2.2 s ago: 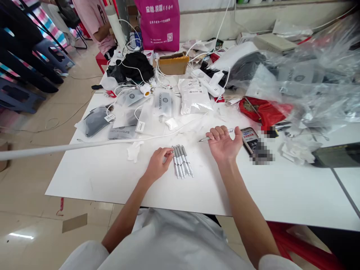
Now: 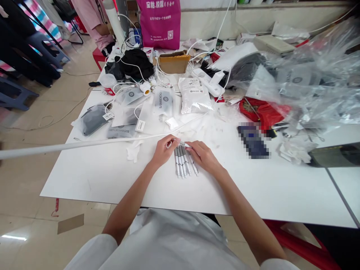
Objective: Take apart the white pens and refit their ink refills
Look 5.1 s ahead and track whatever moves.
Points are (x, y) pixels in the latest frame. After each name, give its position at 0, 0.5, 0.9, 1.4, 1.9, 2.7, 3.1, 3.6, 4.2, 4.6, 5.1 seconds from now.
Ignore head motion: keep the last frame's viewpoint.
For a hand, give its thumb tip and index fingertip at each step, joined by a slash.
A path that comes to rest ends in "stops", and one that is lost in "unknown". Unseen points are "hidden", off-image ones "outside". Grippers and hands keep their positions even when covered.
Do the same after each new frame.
white pen with gray grip: (183, 145) (190, 151) (182, 141) (182, 140) (173, 139) (177, 141) (178, 140) (183, 140) (187, 143) (189, 140) (187, 142)
left hand: (180, 140)/(178, 147) (189, 149)/(188, 148) (177, 135)/(173, 143) (179, 138)/(177, 138) (176, 135)/(178, 141) (177, 136)/(183, 143) (179, 137)/(183, 139) (183, 142)/(181, 140) (181, 141)/(181, 144) (179, 140)/(178, 140) (184, 145)/(185, 142)
right hand: (189, 152)/(184, 145) (194, 157)/(193, 147) (230, 159)/(242, 151) (228, 158)/(241, 150) (230, 158)/(242, 153) (228, 150)/(240, 146) (187, 151)/(187, 148) (192, 146)/(186, 141) (193, 145)/(189, 141) (198, 142)/(195, 139) (193, 145)/(188, 143)

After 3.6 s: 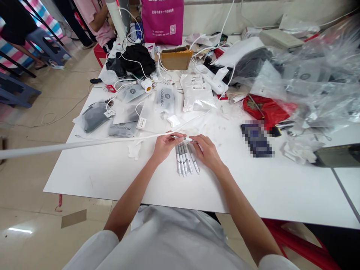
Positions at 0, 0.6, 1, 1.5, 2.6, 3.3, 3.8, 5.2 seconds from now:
white pen with gray grip: (184, 138) (189, 141) (191, 138) (188, 140) (187, 144) (188, 142) (190, 142) (193, 141)
left hand: (185, 139)/(183, 138) (183, 139)/(183, 142) (180, 138)/(180, 138) (186, 143)/(186, 140) (186, 147)/(187, 143) (184, 145)/(188, 141) (183, 144)/(186, 140) (192, 148)/(190, 147)
right hand: (193, 144)/(188, 139) (195, 143)/(190, 139) (200, 140)/(196, 138) (195, 143)/(190, 141) (191, 147)/(187, 143) (193, 143)/(191, 144) (192, 146)/(192, 140) (198, 142)/(196, 137)

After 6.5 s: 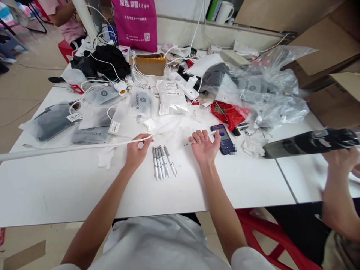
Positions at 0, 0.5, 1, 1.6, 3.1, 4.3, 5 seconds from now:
white pen with gray grip: (202, 138) (207, 140) (203, 136) (186, 149) (179, 163) stops
white pen with gray grip: (155, 164) (155, 164) (155, 164) (150, 166) (173, 144) (162, 146) (164, 145)
left hand: (151, 137)/(153, 138) (153, 141)/(152, 143) (157, 150)/(150, 154) (154, 152)/(150, 153) (155, 142)/(156, 156) (156, 148)/(158, 153) (157, 149)/(160, 148)
right hand: (220, 128)/(208, 142) (227, 130)/(215, 143) (218, 127)/(207, 136) (185, 166)/(186, 151) (173, 143)/(172, 146) (167, 150)/(164, 147) (173, 146)/(168, 146)

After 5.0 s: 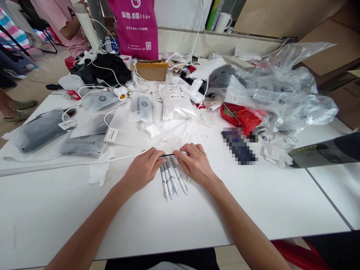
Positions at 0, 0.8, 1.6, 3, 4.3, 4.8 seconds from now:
white pen with gray grip: (172, 154) (172, 152) (172, 151) (172, 157) (174, 149) (187, 154)
left hand: (161, 159)/(165, 157) (159, 156)/(160, 155) (157, 154)/(159, 155) (163, 161)/(169, 158) (173, 165)/(173, 167) (157, 152)/(162, 150)
right hand: (180, 155)/(174, 154) (184, 153)/(178, 152) (185, 151)/(180, 150) (179, 160)/(172, 159) (172, 155)/(182, 136) (177, 155)/(180, 154)

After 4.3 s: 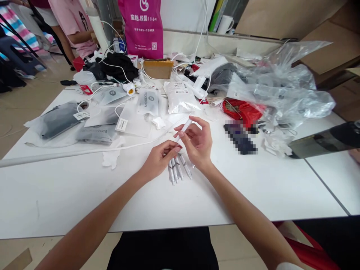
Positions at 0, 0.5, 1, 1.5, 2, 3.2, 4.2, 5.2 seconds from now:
white pen with gray grip: (182, 131) (192, 140) (235, 157) (278, 174) (281, 175) (239, 152) (199, 148) (198, 149)
left hand: (180, 147)/(179, 151) (165, 137)/(169, 137) (180, 153)/(179, 148) (181, 150)/(181, 155) (181, 139)/(180, 144) (177, 141)/(176, 150) (176, 142)/(174, 142) (179, 146)/(178, 143)
right hand: (181, 134)/(189, 119) (183, 142)/(185, 142) (256, 160)/(276, 163) (264, 169)/(274, 178) (265, 168)/(276, 182) (229, 143)/(226, 154) (181, 142)/(181, 144) (179, 143)/(180, 146)

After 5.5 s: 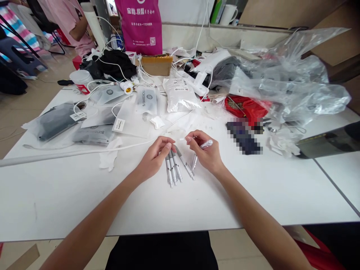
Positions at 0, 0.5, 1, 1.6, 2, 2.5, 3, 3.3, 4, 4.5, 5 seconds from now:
white pen with gray grip: (205, 145) (199, 150) (198, 151) (208, 135) (199, 136) (188, 146) (184, 143) (184, 143) (188, 143) (189, 143) (191, 142)
left hand: (173, 143)/(175, 144) (179, 149)/(175, 152) (182, 151)/(180, 154) (176, 143)/(175, 149) (180, 148)/(176, 154) (183, 153)/(178, 157) (183, 159)/(182, 149) (183, 156)/(180, 155) (184, 157)/(181, 155) (183, 158)/(181, 156) (182, 153)/(181, 152)
right hand: (187, 137)/(186, 141) (180, 146)/(181, 148) (179, 150)/(177, 150) (221, 118)/(197, 127) (218, 120)/(191, 133) (186, 141)/(183, 150) (180, 148)/(182, 127) (180, 150)/(184, 132) (181, 147)/(189, 137) (181, 146)/(190, 143) (180, 145)/(192, 139)

